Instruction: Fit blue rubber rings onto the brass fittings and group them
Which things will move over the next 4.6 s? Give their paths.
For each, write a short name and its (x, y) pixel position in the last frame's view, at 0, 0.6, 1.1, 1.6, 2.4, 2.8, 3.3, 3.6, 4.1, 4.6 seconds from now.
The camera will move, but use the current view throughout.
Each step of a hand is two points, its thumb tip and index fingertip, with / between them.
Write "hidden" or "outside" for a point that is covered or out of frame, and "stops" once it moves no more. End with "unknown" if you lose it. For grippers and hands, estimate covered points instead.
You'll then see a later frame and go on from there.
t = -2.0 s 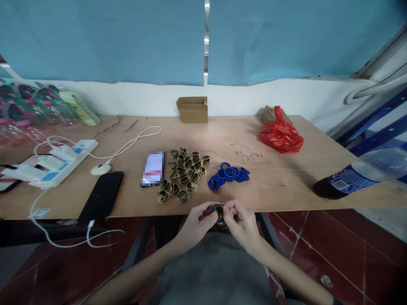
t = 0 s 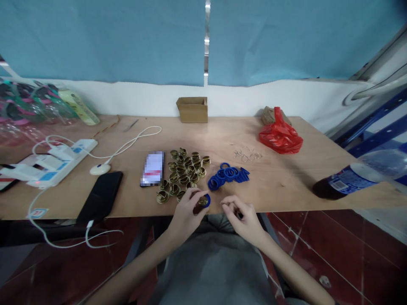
brass fitting with blue ring: (204, 201) (206, 201) (219, 161) (216, 146) stops
brass fitting: (206, 161) (206, 161) (206, 161) (206, 161) (211, 191) (213, 200) (211, 199) (215, 202) (215, 204) (213, 201)
blue rubber ring: hidden hidden hidden hidden hidden hidden (233, 173) (215, 201) stops
left hand: (205, 206)/(210, 194) (206, 206)/(209, 198) (206, 206)/(209, 202) (206, 205)/(210, 204) (208, 207)/(208, 185) (212, 206)/(214, 200) (209, 198)/(213, 200) (214, 206)/(214, 202) (213, 203)/(214, 191) (210, 201)/(210, 191)
right hand: (225, 205)/(222, 207) (210, 202)/(208, 202) (219, 158)/(221, 161) (221, 144)/(218, 143) (212, 184)/(214, 189) (222, 184)/(220, 185) (229, 175)/(227, 165) (215, 208)/(209, 196) (215, 212)/(210, 195) (226, 203)/(222, 195)

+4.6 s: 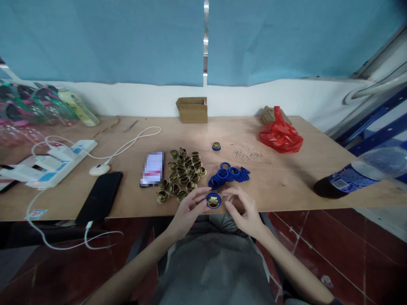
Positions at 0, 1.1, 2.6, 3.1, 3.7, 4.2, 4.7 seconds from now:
left hand: (210, 201)/(211, 190) (213, 202)/(216, 202) (212, 210)/(212, 196) (212, 213)/(215, 201) (212, 213)/(215, 201) (215, 212)/(213, 198) (208, 211)/(212, 200)
right hand: (227, 203)/(223, 195) (222, 203)/(223, 199) (244, 179)/(243, 175) (246, 160)/(248, 156) (248, 156)/(250, 158) (240, 174)/(240, 177) (222, 205)/(221, 211)

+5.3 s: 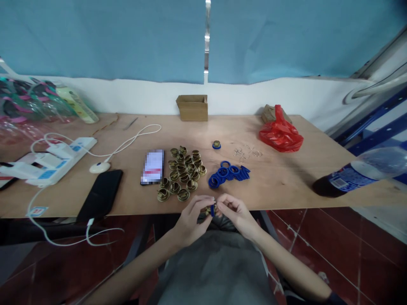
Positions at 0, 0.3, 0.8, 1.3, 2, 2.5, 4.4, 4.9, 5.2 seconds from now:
brass fitting: (212, 210) (211, 212) (211, 212) (214, 204) (214, 205) (214, 207) (226, 141) stops
blue rubber ring: (212, 211) (213, 213) (213, 212) (213, 205) (212, 205) (215, 203) (226, 143) stops
brass fitting: (191, 185) (191, 185) (191, 185) (191, 185) (191, 185) (191, 185) (191, 185) (197, 187) (200, 190)
blue rubber ring: hidden hidden hidden hidden hidden hidden (213, 182) (213, 182) (210, 196)
left hand: (208, 211)/(215, 202) (208, 211)/(214, 205) (210, 210)/(214, 207) (216, 212)/(217, 199) (212, 209)/(215, 197) (217, 212)/(216, 195) (201, 195)/(204, 192) (196, 192)/(196, 188) (201, 199)/(204, 199)
right hand: (217, 204)/(216, 209) (215, 206)/(217, 211) (216, 206)/(218, 212) (222, 198)/(222, 200) (217, 209)/(216, 214) (219, 200)/(222, 211) (221, 180)/(221, 175) (213, 188)/(208, 180) (209, 203)/(206, 195)

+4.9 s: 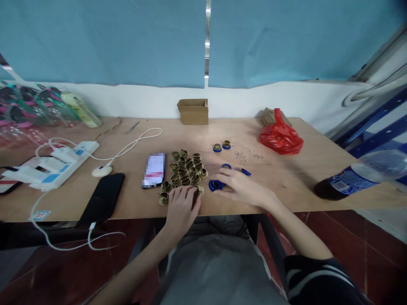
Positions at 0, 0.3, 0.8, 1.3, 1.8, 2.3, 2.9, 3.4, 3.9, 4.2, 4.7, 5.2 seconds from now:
brass fitting: (198, 191) (202, 194) (207, 199) (213, 204) (218, 208) (218, 206) (218, 208) (218, 204) (217, 207) (213, 204) (211, 202) (207, 201)
blue rubber ring: (214, 186) (211, 199) (209, 198) (213, 204) (216, 207) (218, 204) (218, 205) (218, 205) (218, 203) (213, 205) (212, 204) (207, 203)
left hand: (197, 195)/(198, 191) (203, 202)/(206, 202) (201, 199)/(205, 197) (205, 202)/(209, 200) (214, 207)/(219, 207) (216, 205)/(218, 204) (215, 205)/(216, 206) (218, 212)/(219, 198) (214, 201)/(220, 205) (216, 207)/(218, 199) (215, 211)/(215, 200) (208, 209)/(210, 200)
right hand: (215, 192)/(209, 183) (211, 207)/(207, 199) (209, 204)/(209, 196) (213, 210)/(210, 200) (217, 216)/(212, 201) (224, 203)/(219, 201) (225, 204)/(220, 208) (224, 206)/(217, 198) (226, 209)/(219, 197) (221, 212)/(215, 200) (251, 162)/(251, 156) (250, 156)/(252, 157)

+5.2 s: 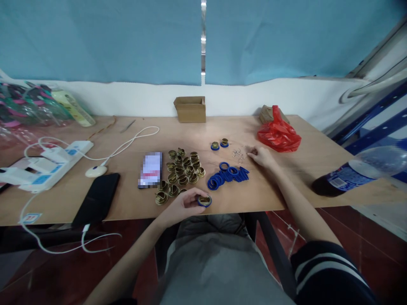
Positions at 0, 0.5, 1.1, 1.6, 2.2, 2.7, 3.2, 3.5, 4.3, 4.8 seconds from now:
brass fitting: (204, 200) (204, 200) (204, 200) (204, 200) (204, 200) (206, 201) (213, 209) (212, 210) (213, 215) (215, 213)
blue rubber ring: (204, 202) (204, 202) (204, 202) (204, 202) (204, 202) (206, 203) (211, 209) (212, 210) (215, 215) (215, 210)
left hand: (205, 209)/(207, 199) (206, 209)/(207, 199) (206, 210)/(207, 200) (206, 209)/(207, 200) (206, 210)/(207, 200) (207, 212)/(208, 200) (214, 218)/(212, 201) (214, 219)/(212, 203) (217, 223)/(220, 207) (215, 221)/(216, 210)
right hand: (248, 154)/(250, 155) (251, 150)/(252, 152) (250, 159)/(250, 157) (250, 159)/(249, 157) (251, 160)/(249, 156) (251, 155)/(252, 157) (221, 204)/(223, 212) (220, 205)/(221, 207) (221, 210)/(224, 216) (216, 220)/(223, 225)

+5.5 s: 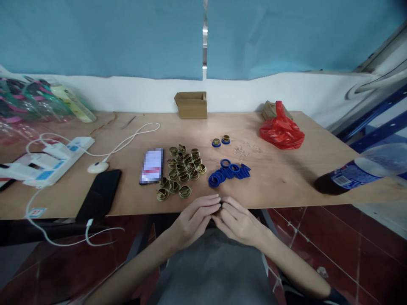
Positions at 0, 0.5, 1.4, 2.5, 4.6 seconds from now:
brass fitting: hidden hidden (212, 207) (207, 199) (224, 147)
blue rubber ring: (217, 207) (218, 207) (215, 203) (210, 199) (224, 149)
left hand: (209, 213)/(221, 206) (207, 213)/(215, 211) (209, 209)/(212, 205) (211, 205)/(213, 188) (207, 199)/(208, 197)
right hand: (215, 217)/(216, 225) (213, 217)/(215, 226) (213, 216)/(212, 220) (222, 198)/(222, 200) unknown

